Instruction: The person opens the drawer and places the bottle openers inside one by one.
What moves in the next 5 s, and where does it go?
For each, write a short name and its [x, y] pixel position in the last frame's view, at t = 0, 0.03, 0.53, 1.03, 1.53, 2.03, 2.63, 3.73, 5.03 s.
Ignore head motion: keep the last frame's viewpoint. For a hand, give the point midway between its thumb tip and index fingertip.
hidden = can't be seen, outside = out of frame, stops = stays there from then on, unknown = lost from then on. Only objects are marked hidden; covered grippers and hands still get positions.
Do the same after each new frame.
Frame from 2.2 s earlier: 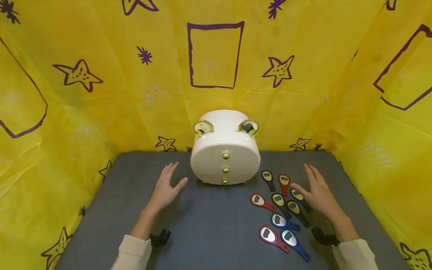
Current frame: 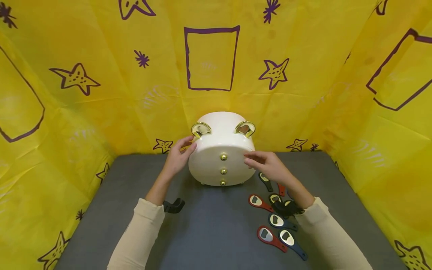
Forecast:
white arched drawer with gold knob: [223, 155] [223, 155] [223, 155] [223, 154] [223, 155] [224, 161] [224, 171] [225, 177] [225, 177]
right hand: [243, 159] [241, 160] [222, 162] [218, 159] [219, 163] [221, 171] [221, 186] [222, 198] [263, 201]

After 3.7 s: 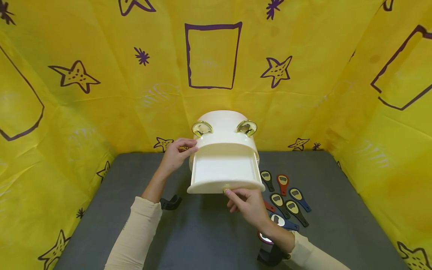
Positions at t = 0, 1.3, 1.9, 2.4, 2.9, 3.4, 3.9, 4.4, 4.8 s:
blue bottle opener: [299, 198] [299, 198] [299, 198] [299, 198] [299, 198] [295, 177] [278, 151] [243, 150] [221, 161]
right hand: [223, 198] [265, 201] [300, 201] [304, 207] [304, 205] [299, 184] [282, 159] [249, 157] [226, 167]

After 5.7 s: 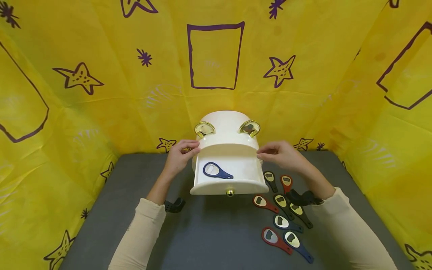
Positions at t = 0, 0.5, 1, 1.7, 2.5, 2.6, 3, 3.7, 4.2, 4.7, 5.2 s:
red bottle opener: [287, 184] [287, 184] [287, 184] [287, 183] [286, 181] [286, 181] [286, 179] [290, 156] [284, 149] [271, 148] [249, 158]
right hand: [255, 157] [277, 164] [284, 182] [286, 191] [288, 191] [288, 191] [287, 186] [292, 162] [287, 155] [275, 155] [254, 164]

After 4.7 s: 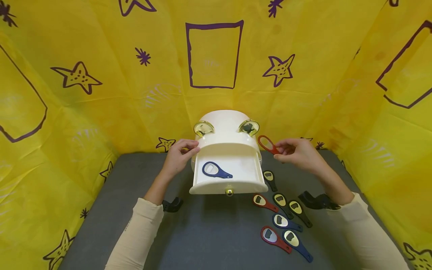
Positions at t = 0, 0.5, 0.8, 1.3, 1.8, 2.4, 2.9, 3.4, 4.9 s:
red bottle opener: [270, 147] [249, 157] [237, 161] [231, 164] [230, 167] stops
right hand: [274, 154] [253, 164] [242, 167] [235, 170] [241, 160] [272, 167] [288, 186] [296, 207] [301, 216]

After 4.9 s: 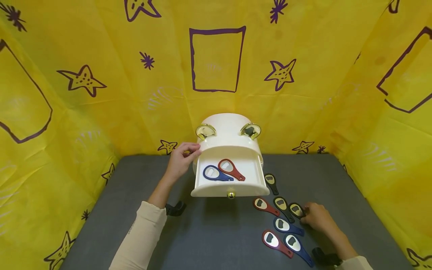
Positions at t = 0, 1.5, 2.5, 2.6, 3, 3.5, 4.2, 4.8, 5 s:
black bottle opener: [300, 213] [294, 184] [274, 162] [270, 161] [253, 162] [247, 162] [247, 169] stops
right hand: [303, 220] [296, 188] [276, 166] [272, 166] [255, 167] [249, 169] [247, 166] [251, 167] [253, 170]

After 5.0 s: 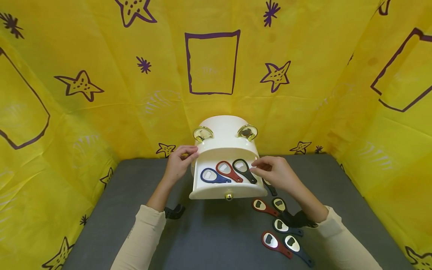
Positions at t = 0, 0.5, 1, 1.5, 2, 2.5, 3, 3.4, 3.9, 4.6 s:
white arched drawer with gold knob: [227, 184] [227, 184] [227, 184] [228, 184] [227, 169] [226, 159] stops
white rectangular drawer with gold knob: hidden hidden hidden hidden [224, 177] [224, 177] [224, 177] [226, 175] [226, 176] [227, 188]
right hand: [250, 171] [252, 185] [233, 209] [225, 204] [224, 180] [222, 166] [226, 177] [222, 178] [221, 181] [223, 204]

